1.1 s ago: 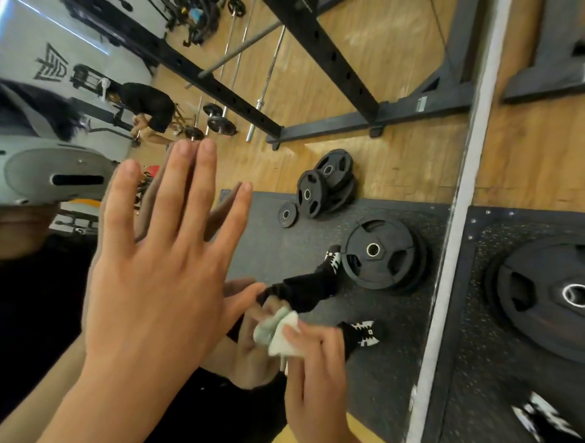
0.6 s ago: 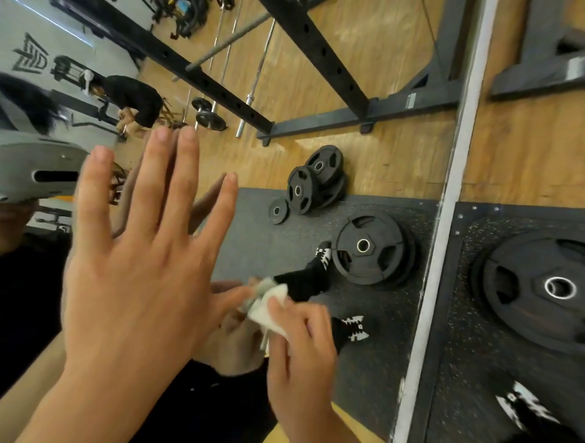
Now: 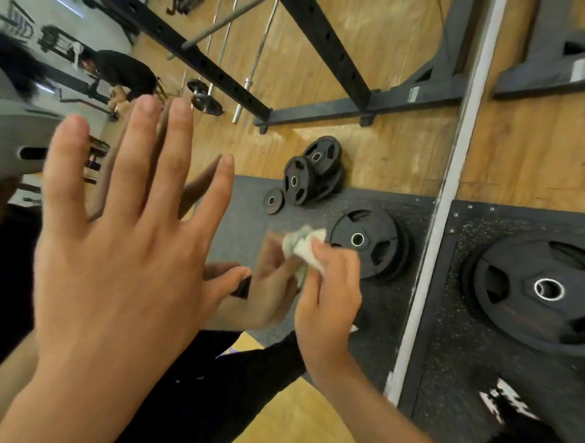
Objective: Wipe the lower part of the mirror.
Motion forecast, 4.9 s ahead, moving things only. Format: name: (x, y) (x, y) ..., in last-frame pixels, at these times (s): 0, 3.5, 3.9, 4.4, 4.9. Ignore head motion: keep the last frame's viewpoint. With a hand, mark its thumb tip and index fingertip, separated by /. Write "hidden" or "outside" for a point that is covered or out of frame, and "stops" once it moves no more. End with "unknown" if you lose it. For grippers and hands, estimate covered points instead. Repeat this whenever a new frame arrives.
crumpled white cloth: (310, 248) (301, 275) (323, 191) (338, 185) (335, 217)
left hand: (316, 253)/(306, 240) (261, 241)/(236, 159) (262, 248)/(236, 164) (288, 344)/(270, 264) (230, 392)/(207, 313)
right hand: (317, 260)/(311, 243) (312, 268)/(313, 235) (328, 199)/(332, 165) (341, 190)/(353, 160) (340, 221)/(356, 191)

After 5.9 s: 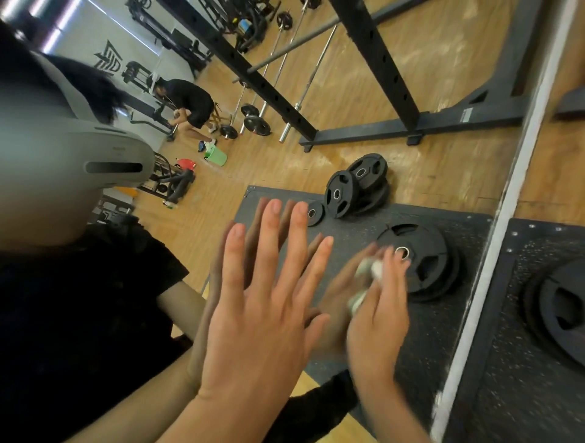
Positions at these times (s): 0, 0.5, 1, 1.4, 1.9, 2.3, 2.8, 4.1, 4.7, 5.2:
crumpled white cloth: (376, 272) (419, 168) (384, 271) (386, 259) (401, 193) (384, 269) (381, 280) (416, 192) (407, 190) (350, 334)
left hand: (321, 308)/(320, 229) (311, 309)/(303, 228) (324, 310)/(321, 227) (339, 307)/(333, 224) (340, 305)/(340, 222) (338, 305)/(333, 225) (333, 307)/(328, 227) (325, 304)/(321, 224) (339, 310)/(333, 225) (348, 358)/(322, 282)
right hand: (379, 284)/(392, 249) (424, 164)/(426, 144) (387, 274)/(400, 241) (390, 263)/(398, 233) (407, 197)/(416, 172) (389, 270)/(400, 236) (388, 280)/(399, 245) (420, 199)/(435, 173) (409, 204)/(426, 176) (351, 344)/(367, 309)

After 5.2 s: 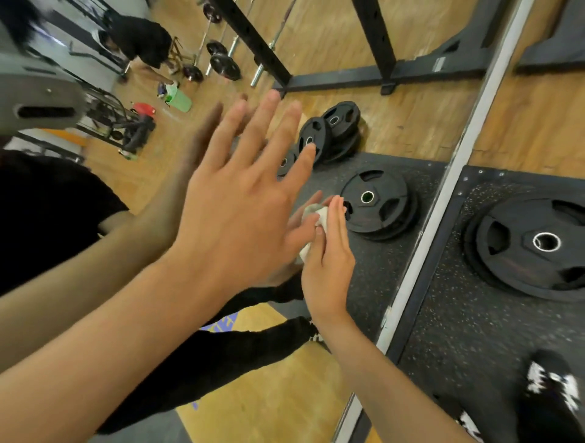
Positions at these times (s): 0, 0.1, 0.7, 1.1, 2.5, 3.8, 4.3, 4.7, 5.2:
crumpled white cloth: (319, 219) (320, 219) (344, 188) (290, 277) (334, 163) (324, 138) (318, 199) (289, 290) (327, 192)
left hand: (319, 202)/(298, 145) (307, 236)/(287, 172) (260, 289)/(251, 215) (253, 278)/(246, 214) (266, 286)/(260, 211) (252, 267)/(254, 209) (245, 265)/(248, 208) (252, 264)/(247, 206) (250, 267)/(251, 206)
right hand: (320, 227)/(336, 196) (320, 228)/(337, 197) (344, 197)/(362, 168) (291, 281)/(311, 252) (338, 167)/(356, 135) (328, 151)/(343, 116) (324, 202)/(335, 169) (291, 294)/(299, 264) (328, 199)/(341, 165)

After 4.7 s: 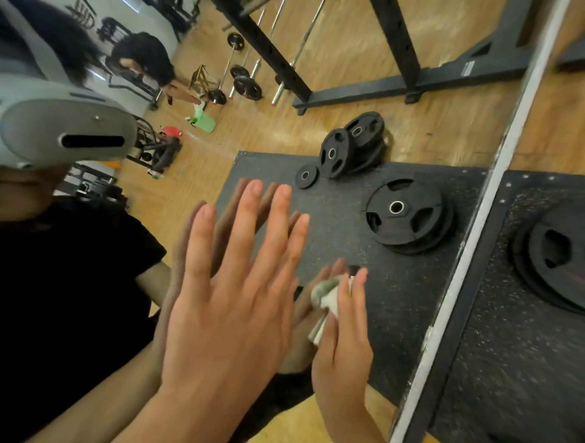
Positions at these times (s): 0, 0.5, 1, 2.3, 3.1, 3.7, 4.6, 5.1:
crumpled white cloth: (330, 302) (370, 189) (397, 173) (336, 308) (337, 322) (322, 388) (342, 303) outside
left hand: (292, 268)/(287, 198) (289, 272)/(292, 197) (289, 270)/(292, 196) (309, 369)/(288, 294) (265, 413)/(253, 355) (267, 413)/(258, 355) (272, 423)/(263, 362) (278, 419)/(268, 357)
right hand: (332, 308)/(343, 271) (372, 197)/(387, 158) (400, 181)/(419, 149) (341, 315)/(356, 277) (341, 335)/(360, 302) (326, 392)/(348, 361) (347, 311)/(361, 274) (304, 442)/(315, 408)

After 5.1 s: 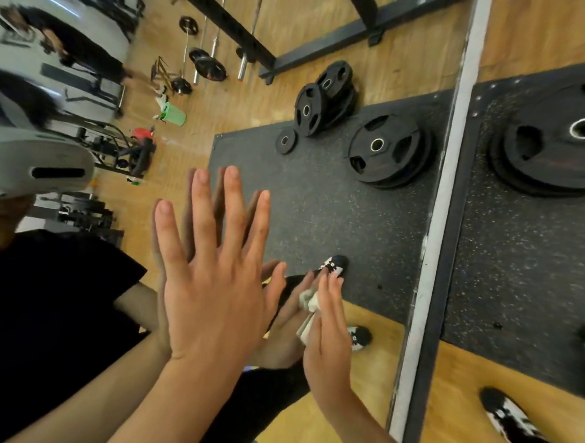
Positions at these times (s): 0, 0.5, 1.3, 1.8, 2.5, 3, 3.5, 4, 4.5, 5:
crumpled white cloth: (313, 306) (317, 270) (303, 310) (305, 317) (317, 245) (311, 289) (300, 381) (268, 423) (304, 273) (303, 308)
left hand: (287, 253)/(265, 178) (279, 268)/(255, 191) (289, 261)/(263, 186) (232, 431)/(213, 366) (239, 427)/(218, 368) (236, 423)/(220, 366) (251, 431)/(224, 374) stops
right hand: (319, 305)/(323, 268) (326, 280)/(327, 244) (310, 316)/(314, 281) (310, 324)/(316, 286) (320, 261)/(328, 226) (314, 299)/(320, 263) (307, 384)/(313, 350) (276, 427)/(276, 400) (311, 288)/(314, 252) (306, 317)/(316, 285)

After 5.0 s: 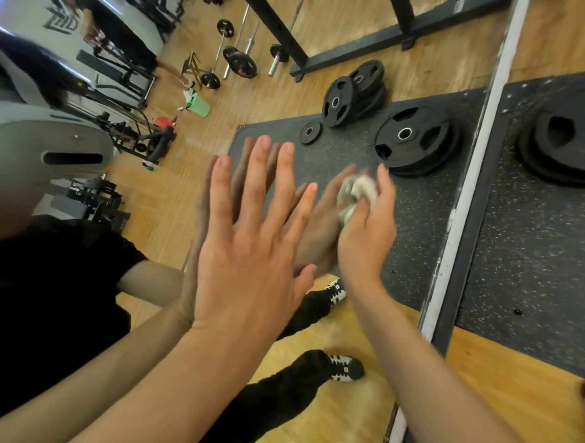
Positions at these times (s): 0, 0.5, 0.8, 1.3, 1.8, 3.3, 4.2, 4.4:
crumpled white cloth: (364, 190) (337, 293) (379, 134) (327, 296) (332, 315) (334, 298) (330, 323) outside
left hand: (328, 259)/(326, 165) (329, 257)/(324, 167) (327, 258)/(327, 167) (339, 258)/(312, 169) (331, 285)/(306, 208) (273, 389)/(280, 331) (284, 396)/(283, 335) (284, 395)/(285, 335)
right hand: (366, 199)/(381, 165) (342, 294)/(351, 259) (382, 143)/(398, 112) (331, 298)/(350, 259) (334, 321)/(345, 286) (340, 303)/(347, 272) (335, 333)/(340, 300) outside/(303, 416)

